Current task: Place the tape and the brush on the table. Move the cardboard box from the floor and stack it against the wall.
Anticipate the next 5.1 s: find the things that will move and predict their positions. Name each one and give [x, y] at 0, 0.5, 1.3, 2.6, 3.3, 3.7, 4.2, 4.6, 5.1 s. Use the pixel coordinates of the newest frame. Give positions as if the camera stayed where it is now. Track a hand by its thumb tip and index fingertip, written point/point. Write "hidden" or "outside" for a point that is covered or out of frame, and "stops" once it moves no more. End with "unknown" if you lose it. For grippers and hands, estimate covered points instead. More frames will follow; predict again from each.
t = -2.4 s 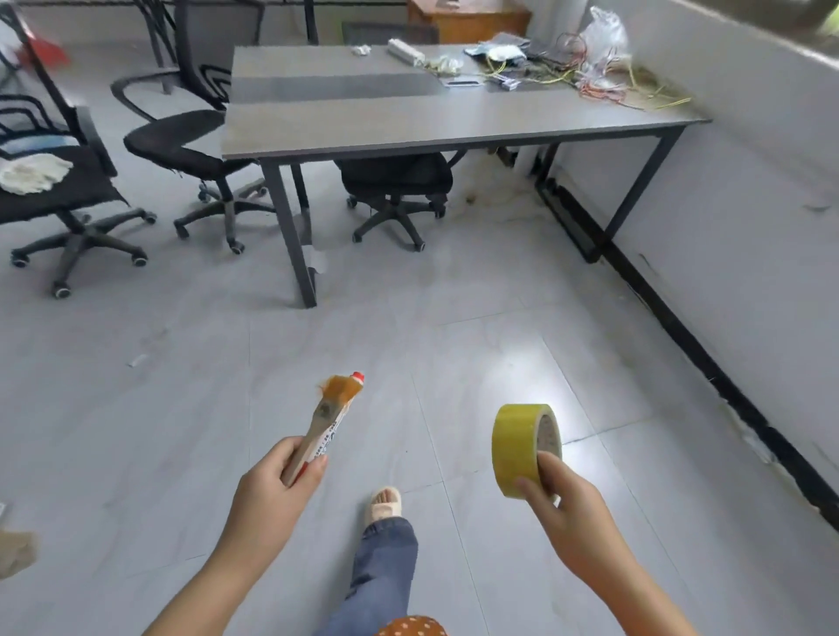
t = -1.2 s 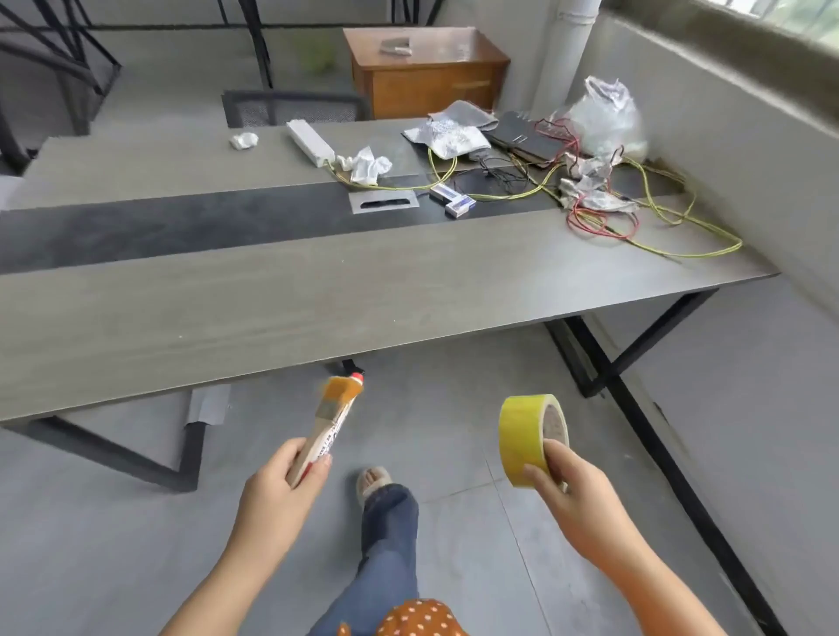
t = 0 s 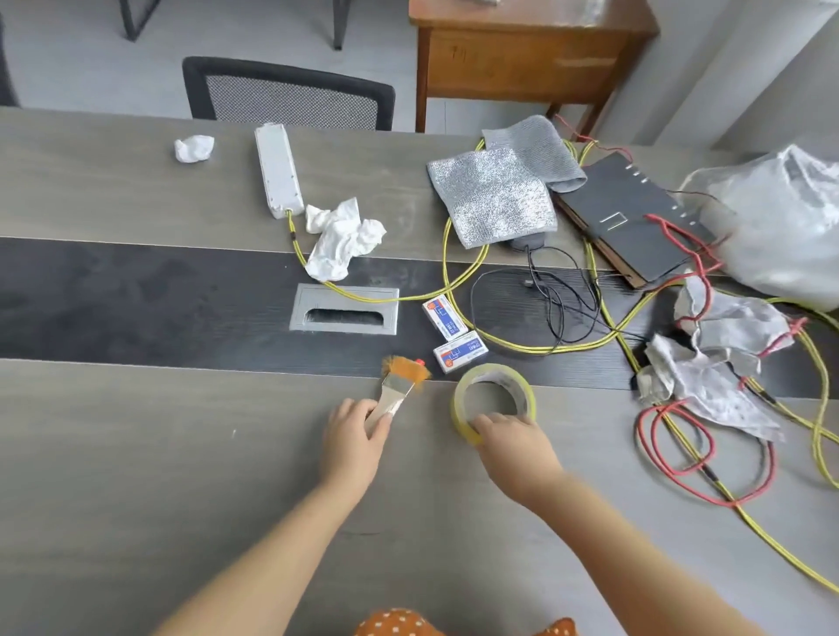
paintbrush with orange bristles: [396, 386] [364, 380] [364, 380] hidden hidden hidden hidden hidden hidden
white marker with red cap: [408, 384] [389, 404] [389, 404] hidden hidden hidden hidden hidden hidden
left hand: [381, 412]/[376, 412] [347, 405]/[334, 388] outside unknown
right hand: [485, 434]/[476, 426] [476, 423]/[475, 394] outside outside unknown

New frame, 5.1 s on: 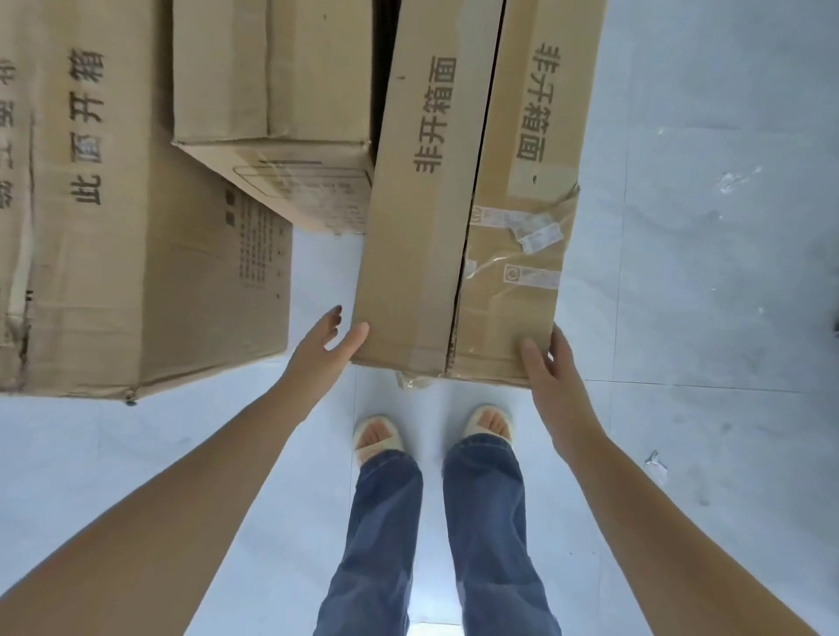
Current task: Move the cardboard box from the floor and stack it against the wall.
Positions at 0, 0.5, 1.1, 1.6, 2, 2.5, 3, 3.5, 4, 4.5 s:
narrow cardboard box with dangling torn tape: [475, 177] [476, 163] [551, 162] outside hidden hidden hidden hidden hidden hidden
left hand: [364, 321]/[344, 300] [401, 291]/[382, 268] [416, 427]/[402, 348] unknown
right hand: [524, 338]/[534, 317] [556, 297]/[556, 275] outside unknown

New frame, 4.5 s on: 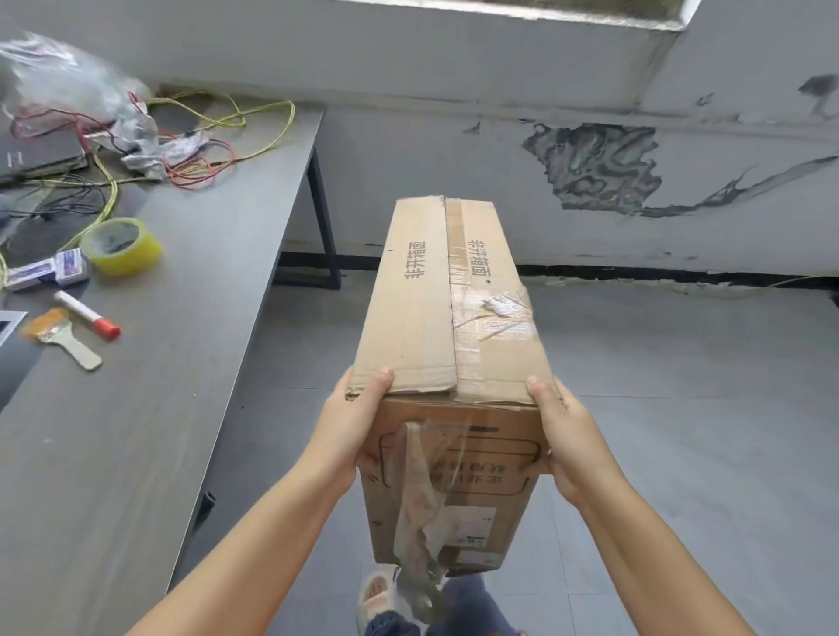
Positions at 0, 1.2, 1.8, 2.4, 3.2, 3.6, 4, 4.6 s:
narrow cardboard box with dangling torn tape: [451, 354] [401, 323] [396, 292] [385, 295] [385, 295] [385, 295] [385, 295] hidden
left hand: [386, 368]/[390, 363] [355, 350]/[352, 358] [361, 327]/[359, 330] [366, 288]/[361, 290] [389, 251]/[407, 226] [435, 300]/[460, 294] [528, 508]/[561, 515] outside
right hand: [534, 376]/[517, 366] [417, 350]/[422, 348] [422, 310]/[423, 307] [440, 292]/[442, 285] [504, 306]/[525, 280] [537, 458]/[571, 444] outside unknown

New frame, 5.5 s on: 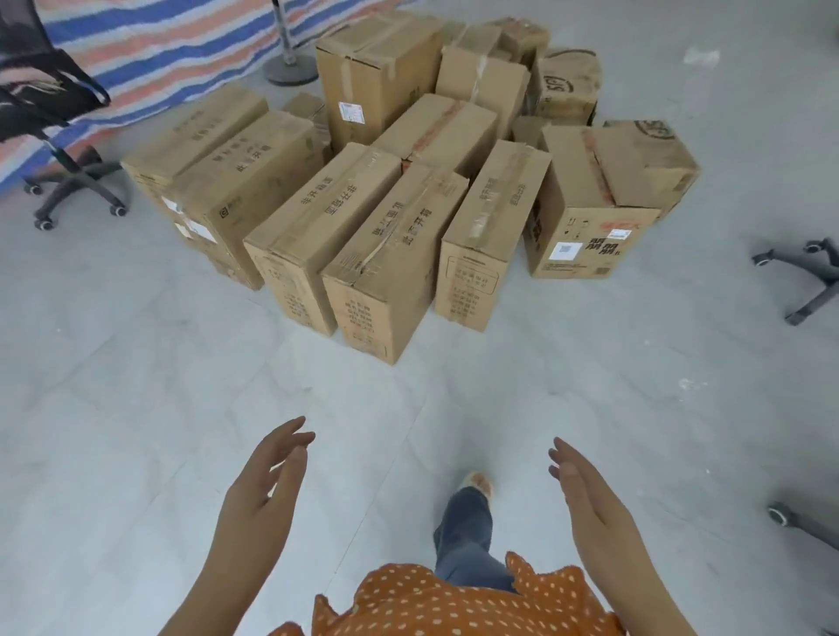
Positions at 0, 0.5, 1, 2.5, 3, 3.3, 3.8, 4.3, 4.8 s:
narrow cardboard box sealed with tape: [492, 226] [492, 226] [492, 226] [519, 197] [550, 138] [570, 52] outside [238, 267] outside
left hand: [299, 450]/[312, 422] [428, 250]/[434, 234] [442, 166]/[448, 161] [497, 197]/[485, 210] [518, 123]/[506, 128] [538, 59]/[522, 64] [531, 43]/[516, 39] [241, 380]/[230, 369] outside
right hand: [568, 468]/[551, 437] [615, 250]/[602, 247] [568, 174]/[562, 176] [550, 214]/[551, 213] [600, 140]/[594, 132] [640, 64]/[633, 62] outside [373, 223]/[352, 207] outside

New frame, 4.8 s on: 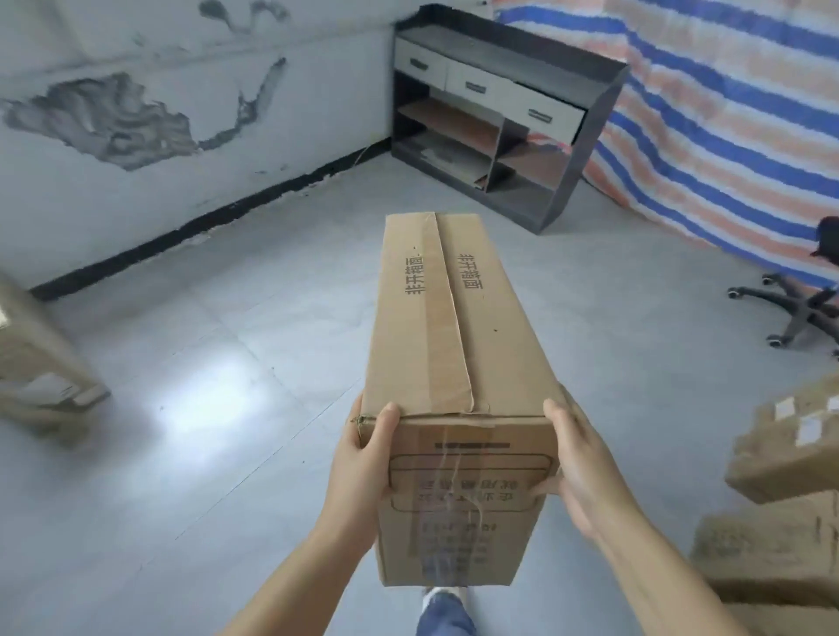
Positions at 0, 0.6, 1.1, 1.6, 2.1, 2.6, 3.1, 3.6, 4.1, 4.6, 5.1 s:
narrow cardboard box sealed with tape: [456, 367] [232, 264] [97, 230] [48, 209] [47, 252] [98, 292] [57, 285] stops
left hand: [392, 406]/[393, 397] [166, 262]/[170, 262] outside outside outside [41, 315]/[61, 323] outside/[11, 307] outside outside outside outside
right hand: [547, 403]/[533, 378] [283, 211]/[269, 207] [115, 162]/[108, 160] [50, 133]/[44, 134] [55, 199]/[57, 197] [113, 276]/[122, 289] [83, 277]/[80, 276] [68, 254]/[78, 260] [27, 139]/[27, 158] [33, 211]/[27, 190] [103, 295]/[127, 275]

